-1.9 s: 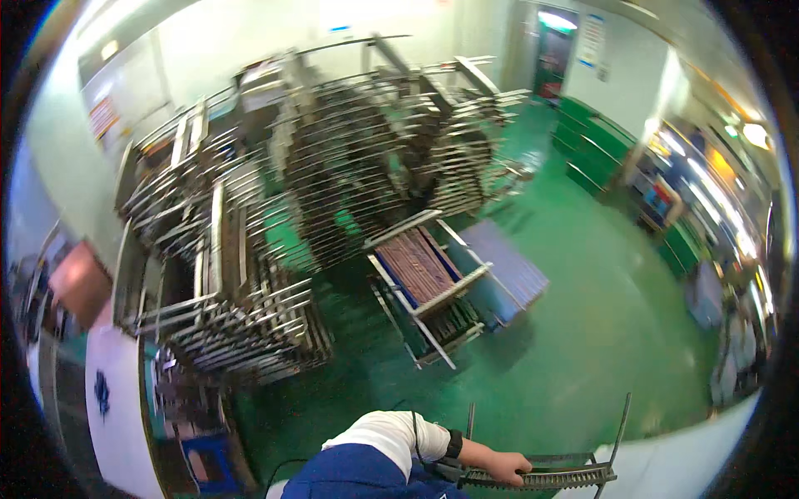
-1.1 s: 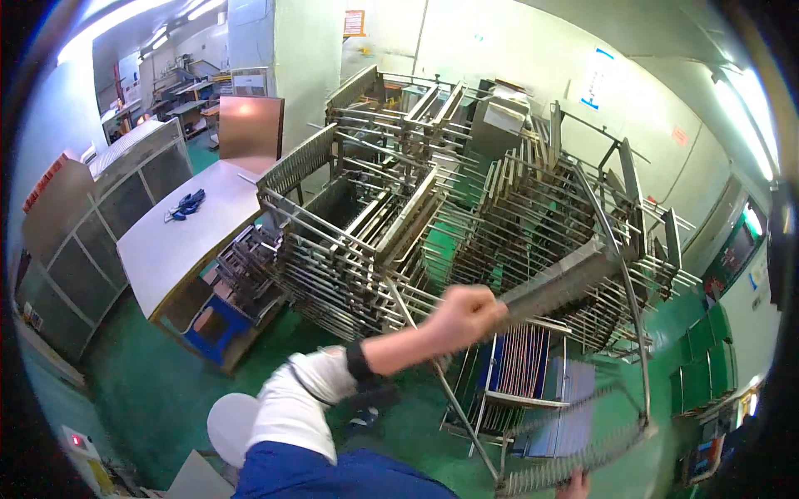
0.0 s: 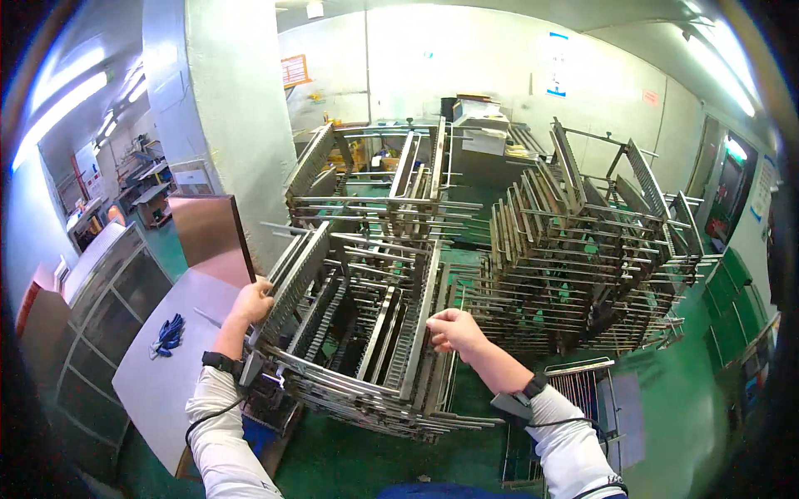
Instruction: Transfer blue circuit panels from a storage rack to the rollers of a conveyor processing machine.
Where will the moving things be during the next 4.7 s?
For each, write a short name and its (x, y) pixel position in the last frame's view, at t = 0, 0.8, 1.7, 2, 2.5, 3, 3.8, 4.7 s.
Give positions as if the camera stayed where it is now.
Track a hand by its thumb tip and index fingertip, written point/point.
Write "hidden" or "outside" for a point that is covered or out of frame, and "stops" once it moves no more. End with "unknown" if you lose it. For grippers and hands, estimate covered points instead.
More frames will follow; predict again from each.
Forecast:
empty slotted metal rack: (350, 312) (346, 319) (326, 294) (363, 297) (346, 281) (346, 281) hidden hidden
metal rack holding blue panels: (584, 405) (584, 405) (584, 405) (584, 405) (584, 405) (584, 405) (579, 415) (572, 442)
left hand: (269, 299)/(270, 290) (259, 311)/(251, 308) (240, 287)/(235, 286) (335, 305)/(328, 290) (620, 405)/(620, 397) (619, 432)/(614, 429) (562, 371)/(554, 362) (559, 399)/(551, 392)
right hand: (429, 321)/(432, 324) (421, 358)/(431, 360) (541, 445)/(537, 448) outside outside outside (565, 453)/(562, 462) (564, 479)/(554, 487)

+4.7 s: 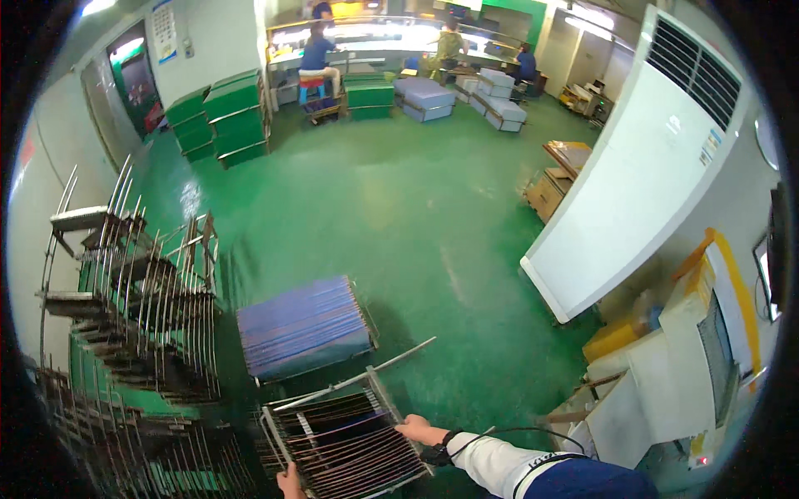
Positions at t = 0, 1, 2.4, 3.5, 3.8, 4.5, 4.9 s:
metal rack holding blue panels: (346, 440) (604, 427) (649, 428) stops
blue circuit panel: hidden hidden hidden hidden hidden (689, 409) (709, 382)
blue circuit panel: hidden hidden hidden hidden hidden (690, 398) (706, 382)
left hand: (294, 463)/(290, 475) (579, 399)/(571, 404) (642, 399)/(635, 400) (630, 408)/(623, 403) (628, 410)/(620, 408) (658, 400)/(649, 401) (695, 383)/(694, 388)
right hand: (395, 426)/(407, 431) (614, 457)/(610, 467) (647, 462)/(643, 469) (648, 432)/(647, 431) (645, 437)/(643, 437) (692, 421)/(692, 422) (715, 394)/(712, 392)

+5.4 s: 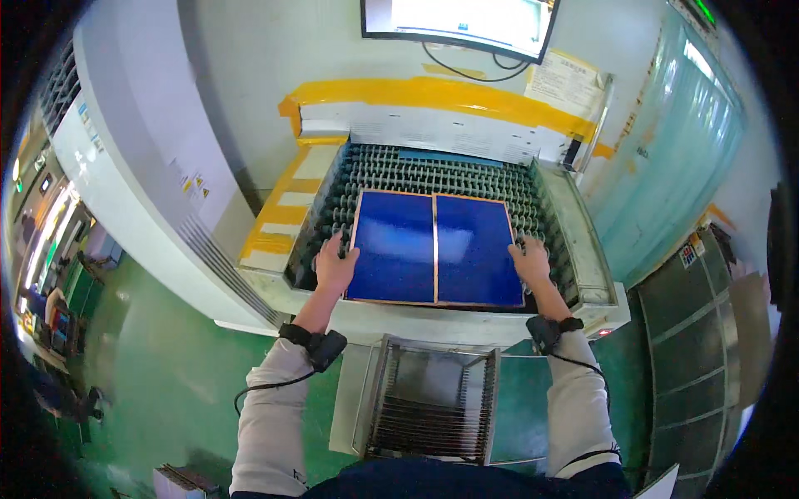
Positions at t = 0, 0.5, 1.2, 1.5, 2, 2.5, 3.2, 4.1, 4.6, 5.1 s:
blue circuit panel: (393, 247) (400, 215) (409, 201) (406, 180) stops
blue circuit panel: (477, 249) (489, 224) (488, 206) (484, 184) stops
blue circuit panel: hidden hidden hidden hidden hidden hidden hidden (433, 327) (419, 281) (432, 271)
blue circuit panel: hidden hidden hidden hidden hidden hidden hidden (488, 297) (498, 278) (496, 272)
left hand: (359, 254)/(349, 240) (395, 258)/(383, 232) (413, 246)/(404, 219) (401, 330)/(398, 310) (373, 435)/(365, 417) (366, 445)/(360, 431) (393, 436)/(385, 426) (367, 369)/(371, 367) (339, 324)/(335, 315) (344, 313)/(337, 295)
right hand: (502, 252)/(513, 241) (479, 267)/(489, 247) (469, 261)/(475, 240) (450, 336)/(451, 320) (445, 417)/(453, 408) (449, 412)/(450, 408) (455, 412)/(456, 411) (515, 291)/(509, 294) (509, 296)/(524, 274) (493, 302)/(506, 277)

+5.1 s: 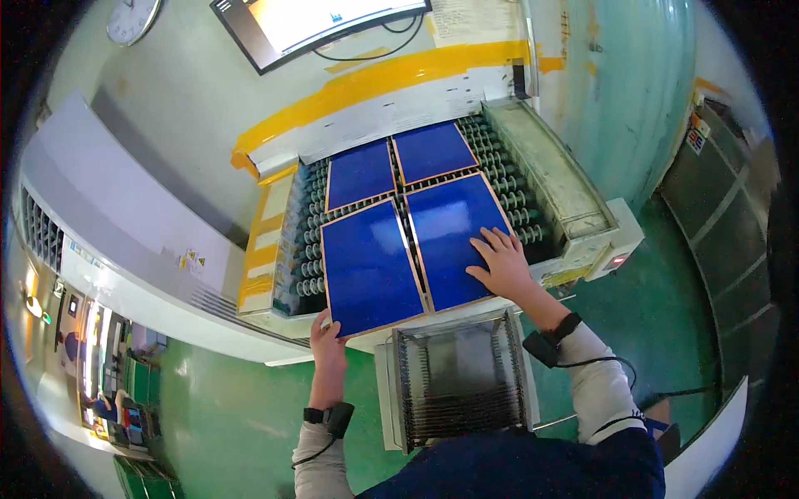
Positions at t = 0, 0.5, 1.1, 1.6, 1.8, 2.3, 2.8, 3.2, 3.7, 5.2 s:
blue circuit panel: (371, 268) (365, 262) (362, 195) stops
blue circuit panel: (459, 240) (455, 234) (443, 169) stops
left hand: (337, 324)/(327, 310) (326, 320)/(316, 308) (385, 414)/(372, 406) (396, 412)/(387, 408) (399, 418)/(391, 413) (403, 414)/(396, 410) (407, 414)/(400, 411) (410, 414)/(403, 410) stops
right hand: (473, 269)/(478, 239) (478, 276)/(481, 257) (613, 288)/(608, 292) (609, 274)/(606, 275) (608, 273)/(606, 275) (607, 273)/(603, 275) (607, 273)/(604, 275) (608, 272)/(604, 275) (608, 272)/(604, 275) (573, 295)/(569, 305)

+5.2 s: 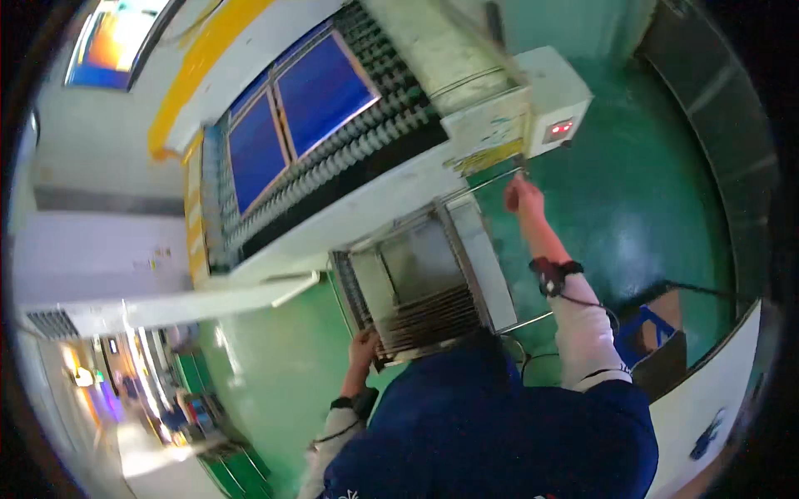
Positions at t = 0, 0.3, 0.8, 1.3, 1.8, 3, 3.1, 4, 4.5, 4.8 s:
blue circuit panel: hidden hidden hidden hidden hidden (309, 272) (302, 273) (252, 232) (253, 223) (254, 215)
blue circuit panel: hidden hidden hidden hidden hidden (326, 251) (335, 239) (331, 163) (330, 155) (334, 145)
left hand: (374, 335)/(371, 331) (374, 353)/(370, 348) (377, 362)/(375, 357) (388, 350)/(382, 349) (387, 339)/(385, 340) (320, 317)/(325, 317) (315, 314)/(320, 314) (266, 282)/(267, 283) (266, 271)/(266, 273) (264, 265)/(266, 264)
right hand: (517, 176)/(514, 188) (416, 304)/(418, 292) (429, 306)/(430, 293) (438, 300)/(443, 292) (446, 283)/(451, 277) (382, 240)/(376, 246) (391, 233)/(384, 237) (414, 183)/(411, 192) (412, 172)/(413, 183) (419, 161)/(419, 172)

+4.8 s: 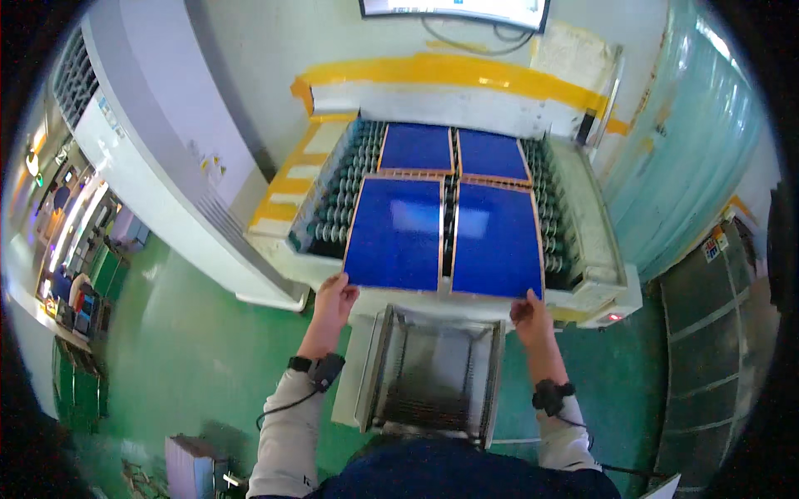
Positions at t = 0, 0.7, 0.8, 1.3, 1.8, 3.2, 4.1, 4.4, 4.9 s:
blue circuit panel: (396, 233) (373, 242) stops
blue circuit panel: (497, 240) (473, 227) stops
left hand: (342, 274)/(343, 275) (306, 393)/(313, 393) (305, 410)/(312, 410) (320, 448)/(326, 449) (317, 444)/(322, 444) (338, 440)/(342, 439) (318, 450)/(322, 452) (316, 464)/(320, 462) (330, 475)/(333, 474)
right hand: (533, 290)/(526, 296) (436, 403)/(445, 393) (438, 402)/(446, 394) (443, 398)/(442, 392) (442, 395)/(445, 392) (443, 384)/(447, 377) (449, 381)/(445, 367) (419, 389)/(419, 373) (382, 404)/(384, 388)

